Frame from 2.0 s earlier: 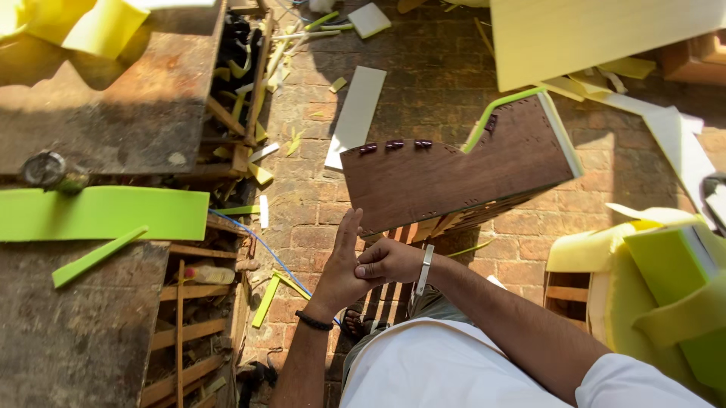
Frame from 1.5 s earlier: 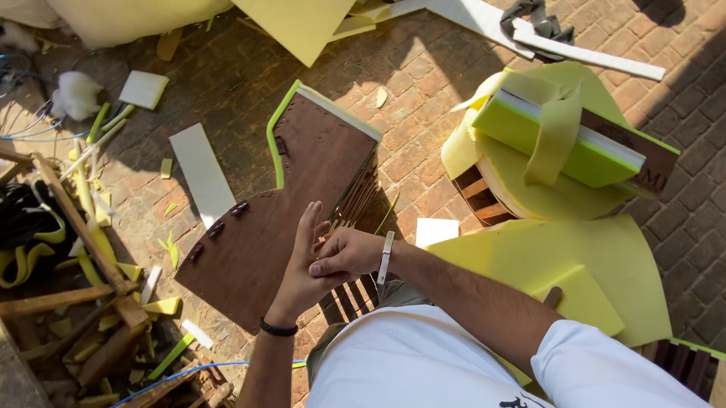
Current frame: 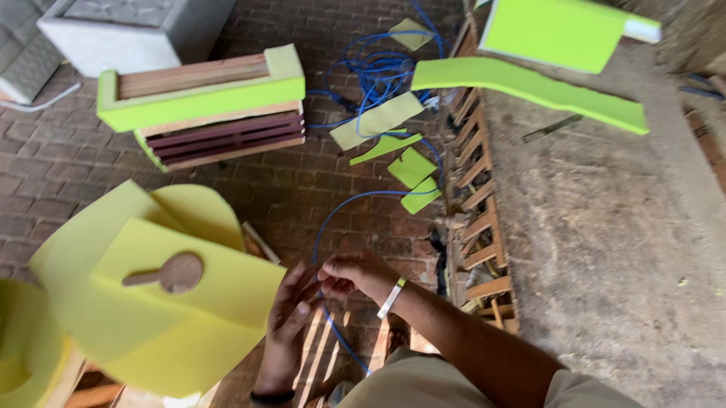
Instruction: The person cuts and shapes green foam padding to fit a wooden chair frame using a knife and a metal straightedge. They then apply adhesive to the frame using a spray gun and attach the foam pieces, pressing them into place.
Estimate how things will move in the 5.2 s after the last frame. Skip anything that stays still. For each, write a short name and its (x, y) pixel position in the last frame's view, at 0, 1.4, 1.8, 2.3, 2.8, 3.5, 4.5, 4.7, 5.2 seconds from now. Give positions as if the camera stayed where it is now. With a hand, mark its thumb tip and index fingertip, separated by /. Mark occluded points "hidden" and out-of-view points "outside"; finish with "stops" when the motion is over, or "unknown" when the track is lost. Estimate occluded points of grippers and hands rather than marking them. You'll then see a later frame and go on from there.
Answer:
left hand: (303, 307)/(300, 269) (343, 90)/(348, 87) (343, 56)/(346, 56) (347, 14)/(347, 16) (306, 20)/(305, 20) outside outside outside outside
right hand: (329, 265)/(324, 277) (439, 113)/(431, 119) (413, 78)/(407, 83) (389, 12)/(386, 17) (340, 18)/(340, 26) outside outside outside outside

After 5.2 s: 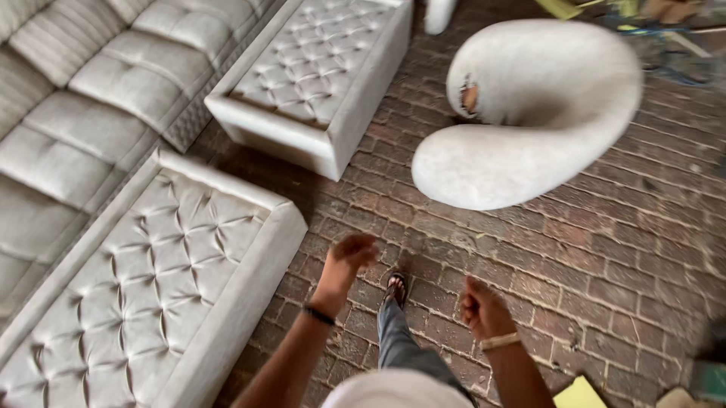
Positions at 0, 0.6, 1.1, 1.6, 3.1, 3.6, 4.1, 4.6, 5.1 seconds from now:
left hand: (371, 250)/(373, 238) (353, 41)/(354, 42) outside outside outside outside outside outside outside
right hand: (469, 279)/(466, 286) (453, 34)/(456, 42) outside outside outside outside outside outside outside

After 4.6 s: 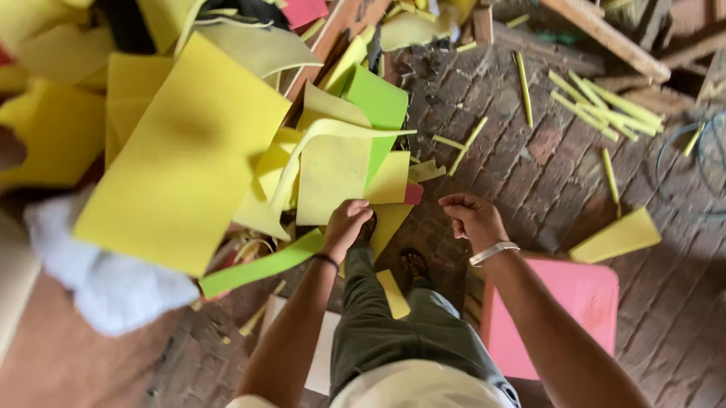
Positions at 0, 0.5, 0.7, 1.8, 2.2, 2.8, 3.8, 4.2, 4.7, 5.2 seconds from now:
large green foam sheet: (379, 110) (379, 110) (379, 110) (413, 32) (464, 13) (572, 194) outside outside outside outside
left hand: (370, 212)/(366, 203) (357, 129)/(350, 125) (364, 107)/(352, 96) (387, 86)/(386, 80) (516, 243)/(515, 213) (451, 289)/(458, 275) outside outside outside outside
right hand: (449, 209)/(443, 206) (405, 191)/(401, 189) (406, 187)/(402, 186) (460, 148)/(452, 145) (508, 151)/(482, 155) (592, 282)/(592, 264) outside outside outside outside

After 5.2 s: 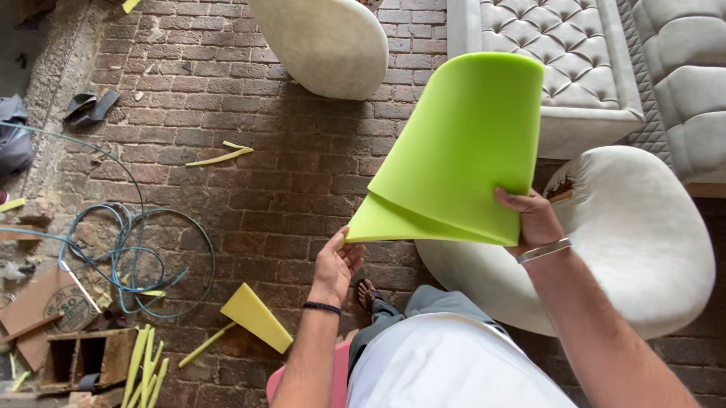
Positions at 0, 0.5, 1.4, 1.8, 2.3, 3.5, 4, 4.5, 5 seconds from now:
large green foam sheet: (463, 153) (491, 13) outside outside outside outside outside outside outside
left hand: (341, 237)/(350, 228) (317, 106)/(328, 107) outside outside outside outside outside outside outside
right hand: (500, 191)/(487, 181) (505, 35)/(504, 31) outside outside outside outside outside outside outside

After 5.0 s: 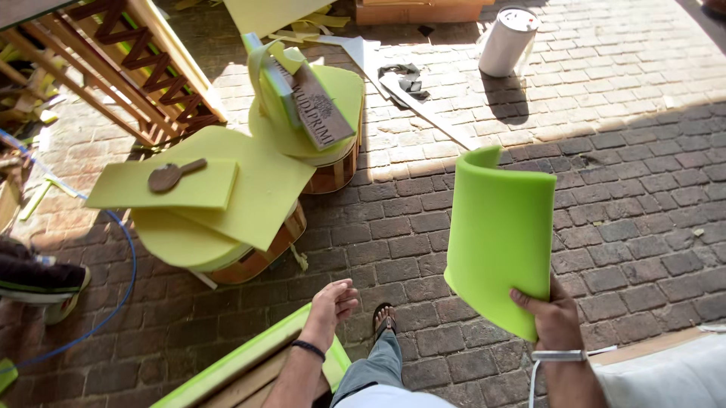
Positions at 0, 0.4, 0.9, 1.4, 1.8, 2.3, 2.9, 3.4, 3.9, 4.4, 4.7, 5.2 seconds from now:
large green foam sheet: (503, 240) (474, 102) outside outside outside outside outside outside outside outside outside outside
left hand: (342, 284)/(351, 281) (408, 138)/(413, 149) (379, 36)/(393, 52) outside outside outside outside outside outside/(83, 1) outside outside outside
right hand: (514, 291)/(522, 267) (510, 135)/(509, 121) outside outside outside outside outside outside outside outside outside outside

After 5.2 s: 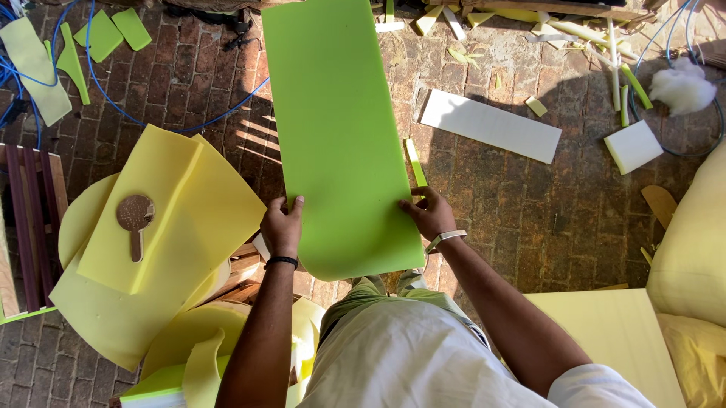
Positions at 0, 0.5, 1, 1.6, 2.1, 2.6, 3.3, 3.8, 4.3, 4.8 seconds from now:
large green foam sheet: (340, 142) (343, 144) (339, 151) (474, 135) outside outside outside outside outside outside
left hand: (301, 198)/(291, 203) (297, 197)/(286, 199) (298, 197)/(283, 197) (408, 183)/(383, 163) (555, 126)/(536, 101) outside outside outside outside outside
right hand: (402, 202)/(411, 193) (401, 206)/(405, 194) (400, 205)/(407, 192) (514, 181)/(512, 169) (680, 115)/(697, 75) outside outside outside outside outside

